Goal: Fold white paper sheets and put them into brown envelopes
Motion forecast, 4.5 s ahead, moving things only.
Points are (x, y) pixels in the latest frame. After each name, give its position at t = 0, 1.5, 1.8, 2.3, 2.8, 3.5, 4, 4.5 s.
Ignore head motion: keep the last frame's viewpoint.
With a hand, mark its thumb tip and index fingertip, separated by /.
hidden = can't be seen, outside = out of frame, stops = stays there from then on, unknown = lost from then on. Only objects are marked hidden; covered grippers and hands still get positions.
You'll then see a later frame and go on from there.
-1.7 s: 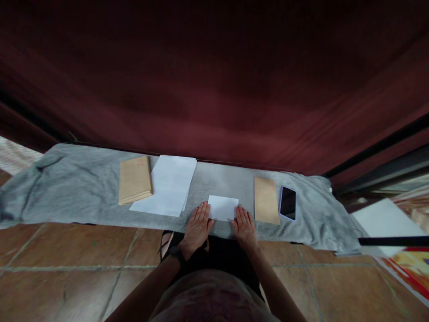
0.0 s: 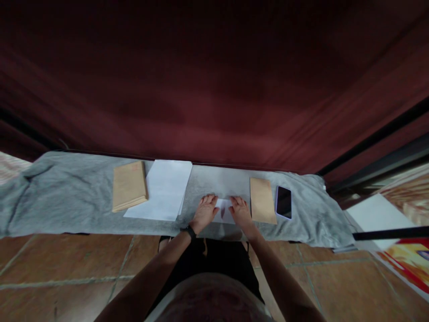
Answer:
folded white paper sheet: (223, 210) (221, 212) (220, 213) (222, 215) (220, 215) (223, 196) (221, 212) (220, 209)
left hand: (217, 208)/(218, 198) (217, 220)/(221, 206) (214, 216)/(213, 203) (212, 219)/(213, 206) (209, 218)/(210, 206) (212, 200)/(215, 201) (212, 227)/(219, 220) (217, 218)/(216, 205)
right hand: (232, 207)/(230, 199) (221, 219)/(222, 206) (227, 217)/(229, 205) (228, 217)/(231, 205) (231, 216)/(229, 206) (236, 200)/(232, 201) (234, 224)/(228, 219) (223, 217)/(223, 204)

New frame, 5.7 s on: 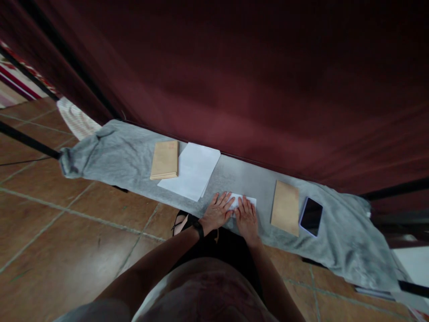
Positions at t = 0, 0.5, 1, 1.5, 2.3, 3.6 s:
folded white paper sheet: (238, 203) (238, 205) (246, 203) (247, 203) (243, 203) (237, 207)
left hand: (231, 212)/(234, 200) (232, 213)/(234, 200) (242, 214)/(244, 201) (238, 211)/(237, 197) (229, 209)/(230, 195) (169, 178)/(159, 171)
right hand: (237, 212)/(238, 200) (244, 212)/(249, 200) (249, 212)/(254, 200) (248, 212)/(253, 200) (236, 211)/(239, 200) (245, 215)/(251, 202)

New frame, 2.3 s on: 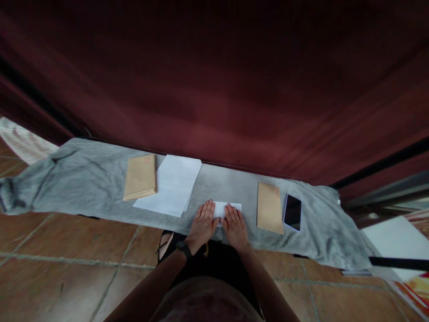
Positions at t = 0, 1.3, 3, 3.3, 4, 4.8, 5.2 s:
brown envelope: (140, 175) (137, 177) (189, 211) (188, 217) (183, 216) (201, 212) (201, 215)
left hand: (215, 219)/(214, 205) (147, 196)/(133, 190) (207, 227)/(204, 232) (212, 231)/(211, 233) unknown
right hand: (222, 221)/(224, 208) (232, 223)/(236, 209) unknown

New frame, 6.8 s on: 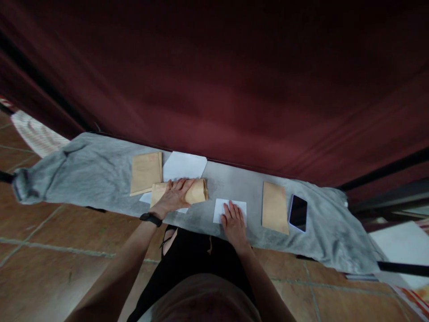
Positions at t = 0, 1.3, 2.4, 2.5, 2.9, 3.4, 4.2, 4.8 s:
left hand: (187, 203)/(192, 181) (221, 223)/(222, 209) (222, 224)/(229, 209) (222, 223)/(227, 208) (220, 220)/(220, 205) (227, 225)/(232, 211) (229, 232)/(227, 212) (225, 222)/(225, 207)
right hand: (224, 217)/(225, 206) (235, 217)/(239, 205) (229, 221)/(229, 209) (229, 221)/(230, 208) (239, 221)/(244, 208) (240, 220)/(242, 208) (238, 226)/(242, 212) (238, 223)/(241, 209)

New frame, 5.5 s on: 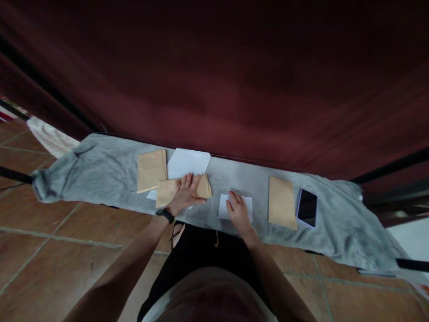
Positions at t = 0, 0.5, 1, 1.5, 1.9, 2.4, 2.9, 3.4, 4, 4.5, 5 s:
brown envelope: (184, 191) (184, 190) (189, 194) (194, 199) (199, 201) (195, 200) (190, 202) (191, 204) (203, 207) (206, 208) (211, 207)
left hand: (205, 201)/(198, 176) (202, 203)/(200, 177) (207, 206)/(209, 180) (210, 211)/(222, 191) (210, 216)/(224, 195) (196, 210)/(202, 187) (194, 214)/(195, 190) (194, 216)/(195, 190) (204, 219)/(210, 194) (207, 219)/(213, 194) (213, 219)/(218, 194)
right hand: (228, 202)/(227, 192) (213, 187)/(209, 187) (222, 195)/(219, 188) (215, 202)/(213, 200) (219, 206)/(215, 202) (245, 204)/(248, 202) (248, 207)/(250, 206) (242, 206)/(240, 205) (230, 207)/(228, 209) (230, 208)/(224, 208) (233, 207)/(229, 207)

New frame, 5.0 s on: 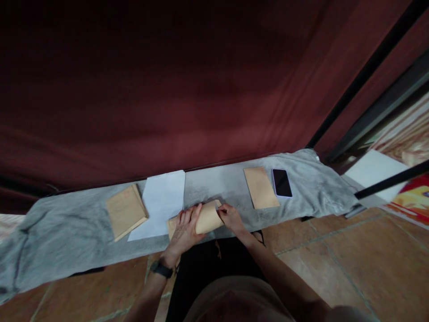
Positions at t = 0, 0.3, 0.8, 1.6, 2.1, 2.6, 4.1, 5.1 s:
brown envelope: (196, 221) (197, 220) (210, 194) (215, 199) stops
left hand: (204, 231)/(200, 206) (205, 230)/(202, 205) (207, 216)/(197, 207) (212, 218)/(209, 211) (220, 200)/(218, 190) (223, 190)/(223, 181) (229, 227)/(229, 214) (225, 224)/(230, 217)
right hand: (220, 212)/(216, 213) (222, 211)/(221, 210) (228, 208)/(226, 205) (236, 212)/(232, 208) (230, 216)/(223, 211) (229, 216)/(223, 211) (230, 212)/(224, 207) (220, 200)/(216, 190)

